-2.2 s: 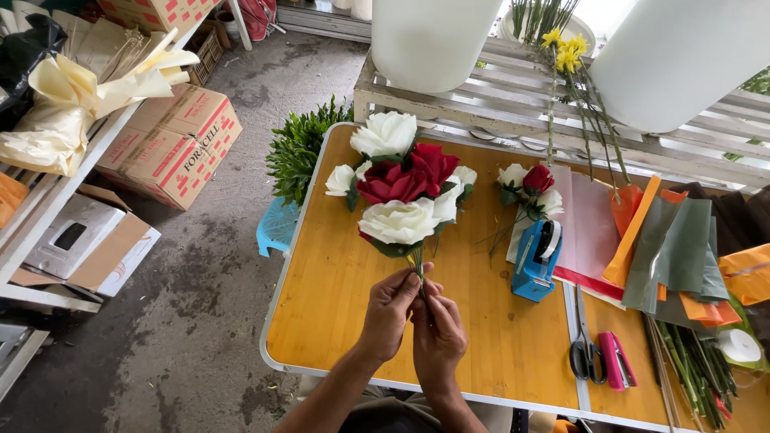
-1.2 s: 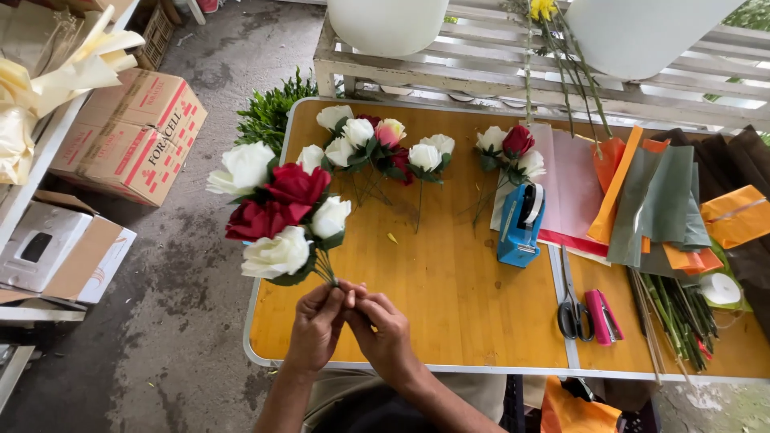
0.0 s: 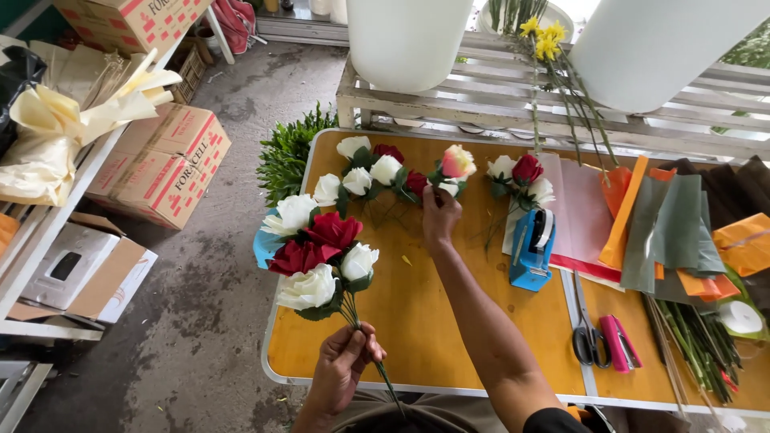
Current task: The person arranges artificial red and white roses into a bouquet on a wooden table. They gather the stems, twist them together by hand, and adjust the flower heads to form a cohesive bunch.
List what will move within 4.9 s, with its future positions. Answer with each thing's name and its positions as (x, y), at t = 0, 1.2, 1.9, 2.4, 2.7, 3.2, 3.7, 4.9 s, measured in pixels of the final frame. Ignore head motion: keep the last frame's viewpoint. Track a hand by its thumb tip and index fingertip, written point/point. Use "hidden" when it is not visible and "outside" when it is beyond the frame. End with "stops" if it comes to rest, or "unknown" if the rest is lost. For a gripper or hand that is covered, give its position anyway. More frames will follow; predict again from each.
bouquet of red and white artificial roses: (320, 259) (403, 165) (404, 171) (431, 169) (435, 166) (442, 171) (432, 171) (418, 185)
pink and yellow artificial rose: (456, 164) (462, 230) (471, 208) (494, 221) (505, 228) (473, 271) (464, 283) (443, 323)
left hand: (361, 334)/(374, 333) (431, 259)/(444, 262) (417, 256)/(429, 251) (422, 252)/(433, 242) (427, 254)/(428, 245) (439, 259)/(439, 249) (427, 258)/(431, 243) (410, 263)/(413, 236)
right hand: (427, 186)/(425, 189) (444, 274)/(448, 263) (431, 258)/(437, 244) (432, 246)/(433, 242) (466, 259)/(461, 265) (427, 292)/(422, 290) (426, 298)/(430, 277) (414, 315)/(440, 300)

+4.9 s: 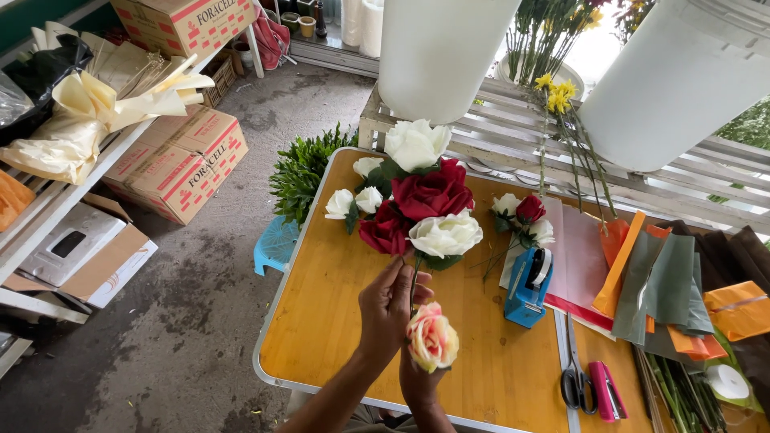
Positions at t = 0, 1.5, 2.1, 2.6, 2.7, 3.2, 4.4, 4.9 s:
bouquet of red and white artificial roses: (423, 204) (439, 231) (386, 210) (384, 199) (386, 200) (382, 207) (382, 211) (396, 214)
pink and yellow artificial rose: (432, 338) (456, 360) (456, 304) (453, 248) (462, 227) (433, 227) (441, 258) (449, 243)
left hand: (408, 273)/(414, 248) (416, 289)/(426, 293) (393, 279)/(405, 280) (399, 276)/(413, 274) (402, 277)/(415, 276) (400, 279)/(414, 282) (397, 284)/(412, 286) (406, 285)/(421, 286)
right hand: (404, 332)/(431, 320) (404, 405)/(410, 384) (411, 316)/(419, 304) (435, 300)/(449, 284) (434, 293)/(448, 278) (419, 293)/(424, 281) (432, 313)/(429, 301) (426, 297)/(423, 287)

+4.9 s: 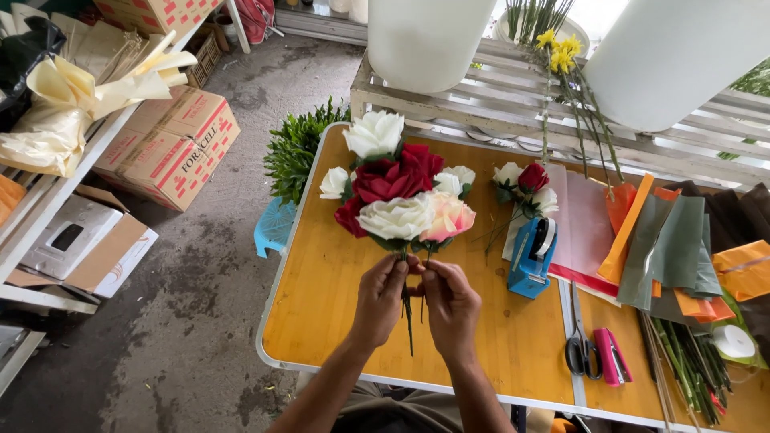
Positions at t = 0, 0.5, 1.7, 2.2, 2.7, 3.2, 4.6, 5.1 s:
bouquet of red and white artificial roses: (391, 190) (393, 170) (428, 197) (427, 201) (376, 186) (394, 198) (474, 240) (465, 220)
pink and yellow artificial rose: (448, 218) (445, 193) (476, 224) (475, 223) (422, 194) (437, 214) (510, 239) (491, 214)
left hand: (405, 264)/(421, 264) (401, 243)/(418, 236) (418, 269)/(433, 265) (424, 272)/(434, 287) (416, 258)/(426, 260) (422, 274)/(432, 277) (529, 288)/(524, 289) (523, 260)/(517, 260)
right hand: (425, 275)/(422, 265) (412, 247)/(414, 239) (439, 258)/(430, 258) (441, 261)/(431, 267) (418, 283)/(419, 270) (424, 301)/(414, 302) (534, 306)/(524, 316) (561, 318)/(565, 307)

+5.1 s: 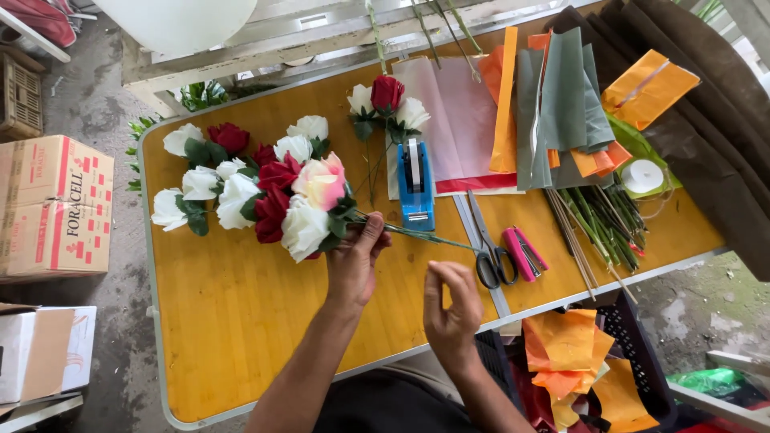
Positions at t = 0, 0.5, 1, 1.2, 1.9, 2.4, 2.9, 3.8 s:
bouquet of red and white artificial roses: (295, 204) (287, 231) (321, 229) (336, 219) (339, 219) stops
pink and yellow artificial rose: (321, 182) (313, 217) (348, 208) (362, 194) stops
left hand: (378, 217)/(375, 217) (358, 260)/(360, 260) (393, 242)/(389, 243) (409, 221)/(406, 222) (418, 220)/(412, 231) (420, 227)/(418, 240) (419, 226)/(420, 235) (416, 223)/(423, 233)
right hand: (429, 270)/(427, 258) (441, 200)/(440, 199) (422, 202)/(423, 206) (424, 197)/(425, 204) (425, 249)/(420, 249) (426, 250)/(425, 246) (428, 233)/(432, 230) (435, 230)/(440, 202)

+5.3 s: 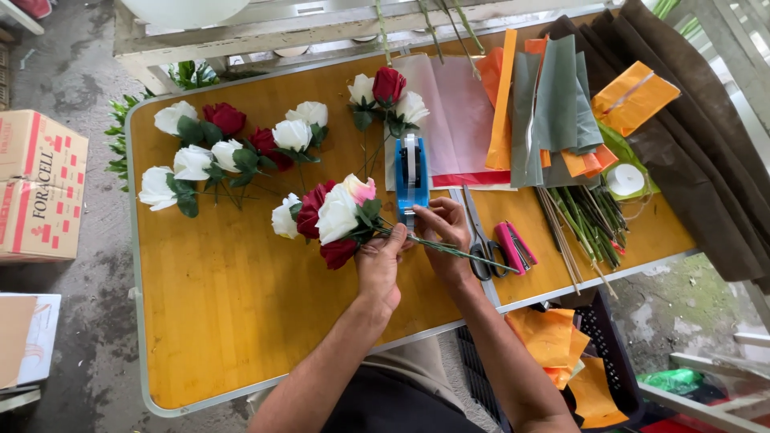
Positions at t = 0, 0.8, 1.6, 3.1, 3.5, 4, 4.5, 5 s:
bouquet of red and white artificial roses: (330, 219) (330, 216) (298, 221) (231, 238) (257, 229) (250, 196) (290, 186) (267, 213)
pink and yellow artificial rose: (359, 189) (358, 192) (332, 194) (283, 207) (320, 231) (310, 191) (311, 212) (312, 232)
blue tape dispenser: (411, 178) (405, 182) (361, 207) stops
left hand: (406, 220)/(409, 231) (399, 226)/(398, 238) (378, 240)/(379, 248) (304, 263)/(295, 250) (290, 302)/(285, 300) (299, 276)/(297, 288) (290, 274)/(300, 295) (285, 277)/(305, 282)
right hand: (417, 217)/(414, 206) (419, 229)/(404, 224) (386, 251)/(381, 247) (301, 281)/(298, 275) (310, 303)/(301, 312) (312, 285)/(301, 295) (308, 284)/(305, 308) (298, 301)/(289, 306)

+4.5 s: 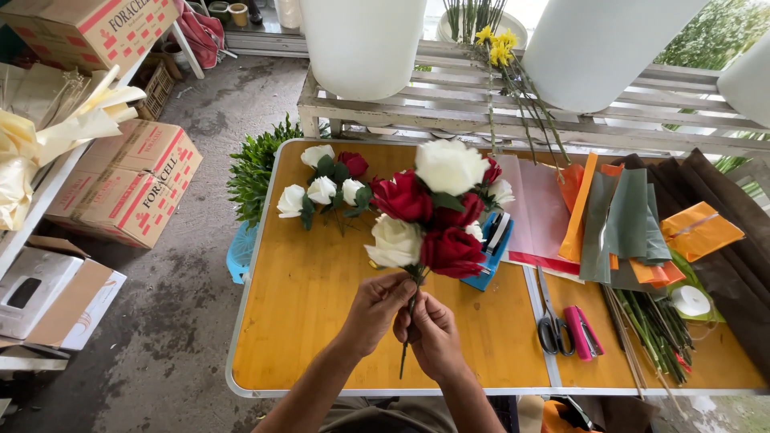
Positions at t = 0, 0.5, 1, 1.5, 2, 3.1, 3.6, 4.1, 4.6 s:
bouquet of red and white artificial roses: (431, 216) (398, 235) (409, 226) (414, 228) (401, 224) (394, 243) (404, 238) (408, 243) (393, 206)
pink and yellow artificial rose: (437, 242) (431, 259) (425, 275) (371, 246) hidden hidden hidden hidden hidden
left hand: (415, 283)/(416, 304) (393, 291)/(406, 302) (413, 295)/(418, 287) (406, 288)/(414, 295) (387, 283)/(399, 285) (385, 295)/(385, 305) (389, 291)/(391, 302) (394, 296)/(398, 306) (387, 271)/(388, 278)
right hand: (417, 300)/(407, 321) (408, 311)/(396, 315) (406, 307)/(411, 296) (396, 310)/(403, 305) (487, 250)/(489, 236) (427, 255)/(429, 243) (450, 245)/(434, 227) (449, 251)/(437, 233) (449, 294)/(430, 286)

